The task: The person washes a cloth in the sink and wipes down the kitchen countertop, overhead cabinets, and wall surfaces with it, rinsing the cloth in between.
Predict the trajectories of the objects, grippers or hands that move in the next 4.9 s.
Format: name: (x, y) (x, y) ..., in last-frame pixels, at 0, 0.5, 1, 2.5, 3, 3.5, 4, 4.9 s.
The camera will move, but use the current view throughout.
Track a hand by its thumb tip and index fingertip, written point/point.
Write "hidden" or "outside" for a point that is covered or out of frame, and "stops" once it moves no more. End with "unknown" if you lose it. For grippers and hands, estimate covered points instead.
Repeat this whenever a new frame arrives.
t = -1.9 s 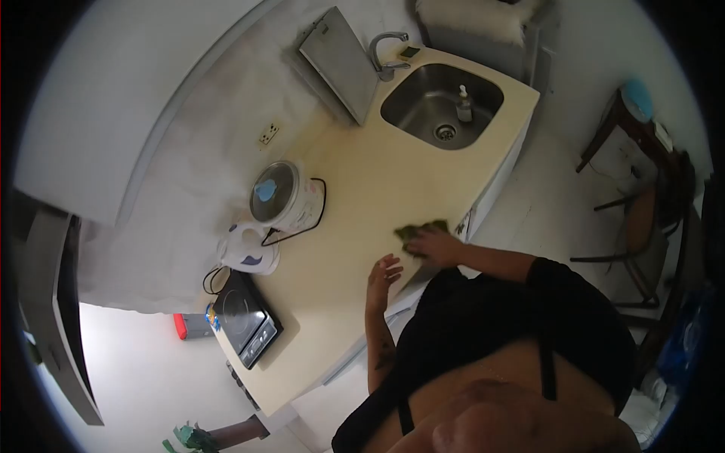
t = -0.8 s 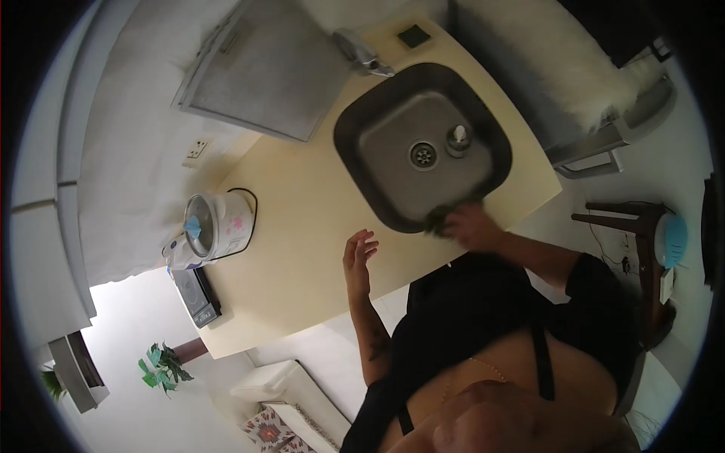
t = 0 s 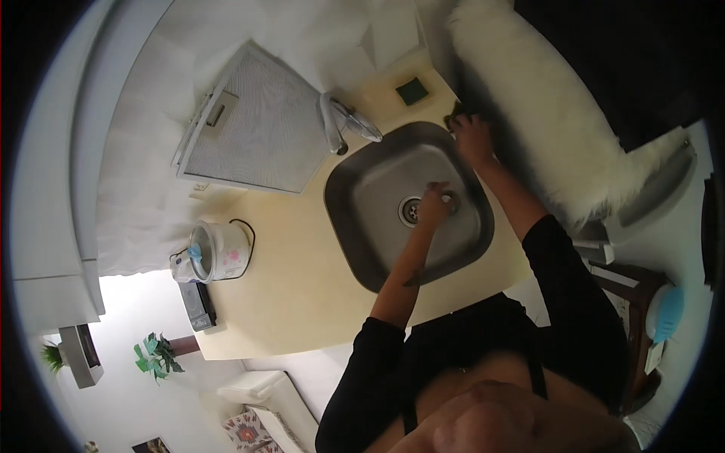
dark green cloth: (457, 116) (434, 77) (474, 163) (381, 122) (392, 176) (388, 198) (378, 189) (406, 205)
clear soap pump bottle: (447, 202) (442, 204) (382, 93) (380, 89) (381, 100) stops
left hand: (450, 196)/(441, 178) (435, 192)/(431, 188) (374, 62)/(365, 64) (362, 68)/(376, 69) (374, 168)/(366, 165) (373, 189)/(365, 189) (351, 164)/(352, 158) (384, 178)/(396, 176)
right hand: (459, 132)/(455, 121) (438, 78)/(432, 72) (474, 178)/(465, 169) (379, 96)/(369, 101) (383, 152)/(376, 154) (357, 132)/(354, 135) (379, 177)/(385, 176) (384, 166)/(391, 167)

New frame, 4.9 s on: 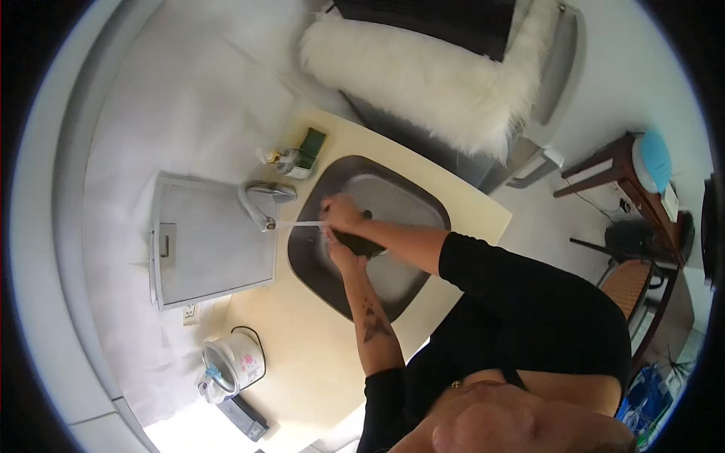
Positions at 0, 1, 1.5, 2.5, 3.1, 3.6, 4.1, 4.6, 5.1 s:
dark green cloth: (357, 239) (357, 234) (342, 231) (344, 236) (351, 230) (346, 236) (368, 246) (378, 211) (379, 235)
chrome faucet lever: (280, 193) (280, 193) (280, 193) (280, 193) (280, 193) (280, 193) (280, 193) (285, 195) (296, 192)
left hand: (324, 227)/(336, 220) (331, 231)/(341, 222) (321, 219)/(324, 217) (324, 244)/(318, 246) (339, 235)/(329, 222) (343, 240)/(332, 230) (373, 245)/(380, 252) (292, 191)/(305, 195) (382, 240)/(371, 229)
right hand: (320, 217)/(326, 215) (322, 224)/(328, 218) (340, 230)/(326, 215) (336, 209)/(346, 209) (336, 216)/(340, 211) (354, 241)/(344, 237) (363, 243)/(356, 242) (382, 217)/(368, 207) (386, 246)/(385, 243)

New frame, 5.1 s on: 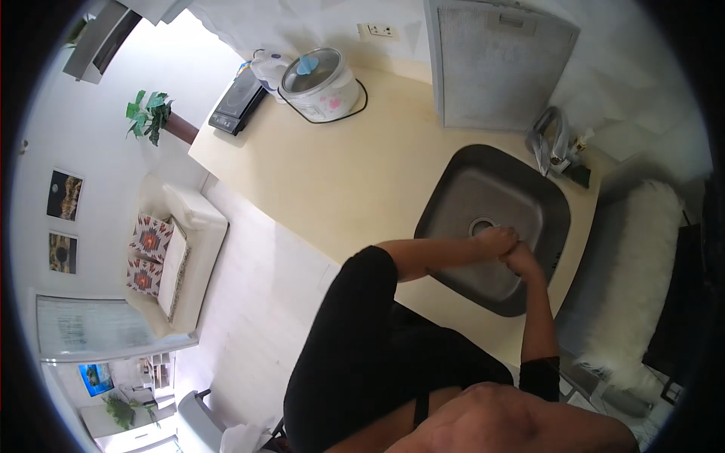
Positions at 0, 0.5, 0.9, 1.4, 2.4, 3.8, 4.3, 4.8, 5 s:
dark green cloth: (509, 249) (514, 253) (519, 250) hidden (681, 113) (492, 145) hidden hidden hidden
left hand: (505, 252)/(513, 240) (512, 263)/(516, 267) (523, 233)/(523, 235) (476, 258)/(479, 254) (490, 257)/(491, 259) (241, 289)/(236, 280) unknown
right hand: (500, 256)/(501, 254) (515, 248)/(519, 241) (509, 253)/(526, 232) unknown

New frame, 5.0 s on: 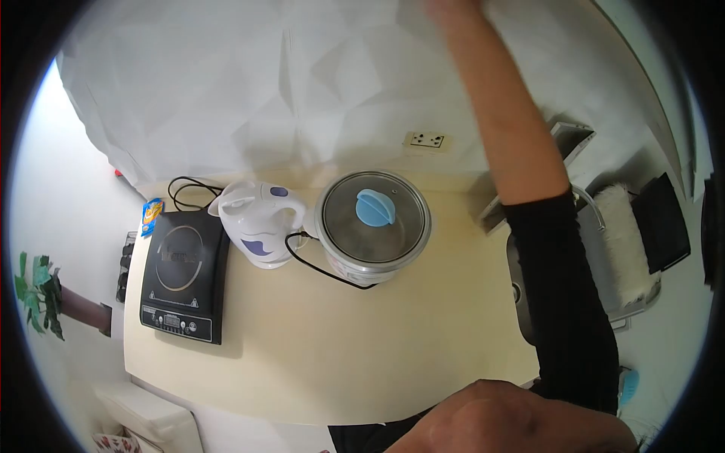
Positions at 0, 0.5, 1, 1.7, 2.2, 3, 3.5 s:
dark green cloth: hidden (608, 50) (580, 33) (567, 33) (589, 26) (606, 42) hidden
left hand: (321, 443)/(324, 443) (317, 440)/(319, 439) (312, 439)/(314, 438) (309, 435)/(311, 435) (307, 429)/(309, 430) stops
right hand: outside (613, 42)/(612, 26) (601, 24)/(595, 11) (583, 9)/outside (606, 16)/outside (628, 37)/(612, 14) outside

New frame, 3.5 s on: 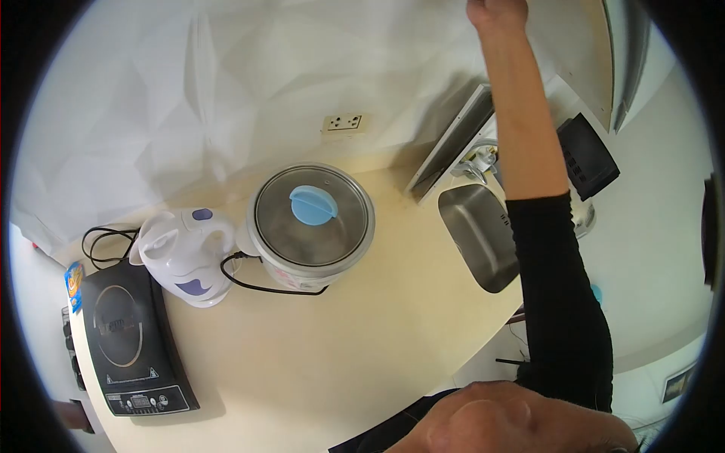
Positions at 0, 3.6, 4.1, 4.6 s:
dark green cloth: hidden hidden (537, 11) outside
right hand: outside (633, 75)/(646, 73) (650, 73)/(644, 63) unknown

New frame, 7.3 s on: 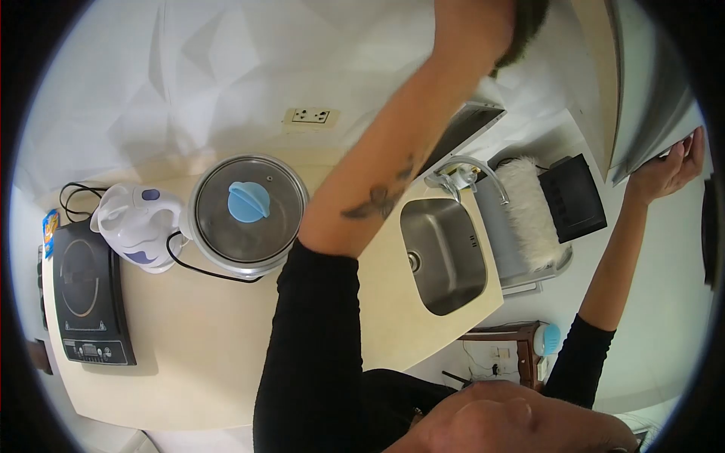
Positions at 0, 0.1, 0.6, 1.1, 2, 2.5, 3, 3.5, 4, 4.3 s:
dark green cloth: (524, 29) (545, 39) (518, 30) (509, 21) (553, 39) (558, 44) (574, 59) (560, 68) (579, 134) (585, 171)
left hand: outside outside outside (482, 1)/outside (569, 71)/(552, 39) (548, 33)/(548, 23) (586, 81)/(591, 58) (547, 39)/(552, 49) (546, 26)/(539, 20) (607, 137)/(606, 124)

